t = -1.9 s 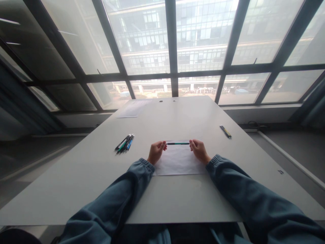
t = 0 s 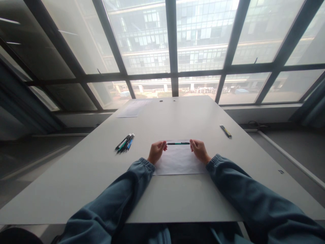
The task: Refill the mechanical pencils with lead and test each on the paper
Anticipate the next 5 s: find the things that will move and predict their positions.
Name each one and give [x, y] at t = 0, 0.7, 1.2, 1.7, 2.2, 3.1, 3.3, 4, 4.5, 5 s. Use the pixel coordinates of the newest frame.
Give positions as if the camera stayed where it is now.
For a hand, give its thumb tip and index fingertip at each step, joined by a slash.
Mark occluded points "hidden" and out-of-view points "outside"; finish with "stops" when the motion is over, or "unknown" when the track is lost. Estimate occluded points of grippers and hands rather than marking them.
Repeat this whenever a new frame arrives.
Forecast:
right hand: [190, 139]/[192, 150] [191, 140]/[193, 150] [190, 139]/[193, 150] [190, 140]/[193, 151] [190, 140]/[193, 151] [190, 140]/[192, 151] [190, 140]/[192, 150] [189, 141]/[190, 146] [188, 141]/[188, 145] [187, 142]/[189, 147]

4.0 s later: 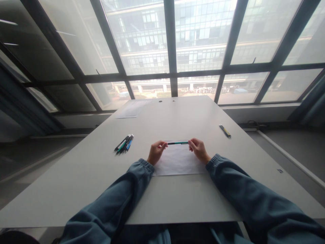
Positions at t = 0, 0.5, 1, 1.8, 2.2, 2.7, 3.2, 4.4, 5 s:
left hand: [167, 143]/[167, 147] [168, 144]/[168, 144] [167, 143]/[168, 146] [167, 144]/[163, 152] [167, 144]/[162, 152] [169, 146]/[167, 151] [169, 146]/[167, 152] [168, 144]/[168, 143] [169, 144]/[169, 148]

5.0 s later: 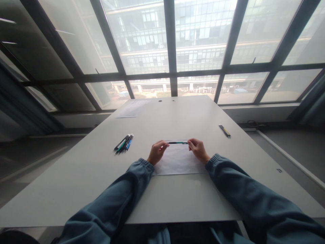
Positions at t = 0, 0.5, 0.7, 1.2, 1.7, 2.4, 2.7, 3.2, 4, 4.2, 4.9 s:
left hand: [168, 144]/[168, 147] [169, 144]/[167, 142] [168, 144]/[168, 144] [168, 144]/[168, 145] [169, 145]/[167, 140] [168, 144]/[168, 144] [169, 144]/[168, 144] [168, 144]/[167, 148] [168, 144]/[168, 148] [168, 144]/[169, 143] [169, 145]/[169, 144]

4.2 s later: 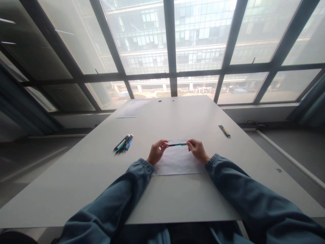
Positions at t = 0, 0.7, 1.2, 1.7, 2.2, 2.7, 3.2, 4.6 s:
teal and black mechanical pencil: [178, 144] [178, 144] [178, 145] [178, 144] [178, 143] [179, 143] [179, 143] [189, 135]
small metal pencil tip cone: hidden hidden hidden hidden hidden [167, 143] [168, 144] [161, 140]
left hand: [168, 144]/[169, 143] [169, 145]/[169, 144] [168, 145]/[169, 145] [170, 146]/[168, 144] [168, 144]/[168, 147] [167, 144]/[170, 143] [169, 145]/[169, 145] [162, 140]/[162, 142]
right hand: [187, 142]/[187, 146] [187, 142]/[187, 146] [187, 142]/[187, 146] [187, 141]/[187, 145] [187, 141]/[187, 145] [188, 141]/[188, 144] [188, 141]/[188, 144] [198, 135]/[196, 136]

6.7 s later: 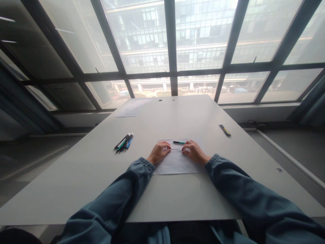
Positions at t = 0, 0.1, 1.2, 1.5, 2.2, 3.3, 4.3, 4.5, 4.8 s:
left hand: [171, 150]/[172, 150] [171, 150]/[172, 149] [164, 143]/[167, 143] [164, 144]/[166, 143] [167, 146]/[169, 145] [170, 150]/[171, 151] stops
right hand: [183, 152]/[182, 151] [184, 151]/[183, 151] [197, 139]/[191, 139] [196, 139]/[191, 140] [188, 143]/[187, 144] [186, 148]/[186, 150] [185, 146]/[186, 149] [185, 147]/[185, 149] [183, 147]/[183, 150]

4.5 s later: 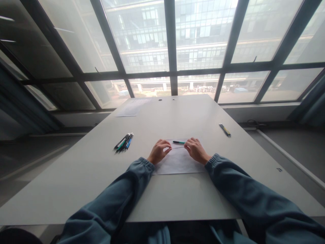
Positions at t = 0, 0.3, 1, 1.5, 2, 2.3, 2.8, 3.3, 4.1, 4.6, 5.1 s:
small metal pencil tip cone: hidden hidden hidden hidden [167, 146] [170, 147] [172, 148] [173, 149] [174, 150] [173, 149] [170, 145]
left hand: [172, 148]/[172, 149] [172, 148]/[172, 149] [174, 149]/[173, 149] [167, 145]/[169, 143] [168, 146]/[169, 146] [171, 148]/[171, 147] [173, 149]/[173, 149] [174, 150]/[174, 148] [175, 152]/[176, 152] [173, 149]/[174, 151] [170, 146]/[171, 147]
right hand: [185, 146]/[185, 149] [183, 147]/[183, 149] [182, 150]/[180, 152] [185, 145]/[184, 148] [185, 146]/[184, 149] [184, 147]/[183, 150] [183, 148]/[182, 151] [183, 149]/[182, 152] [182, 150]/[181, 154] [182, 149]/[179, 150] [188, 144]/[183, 140]

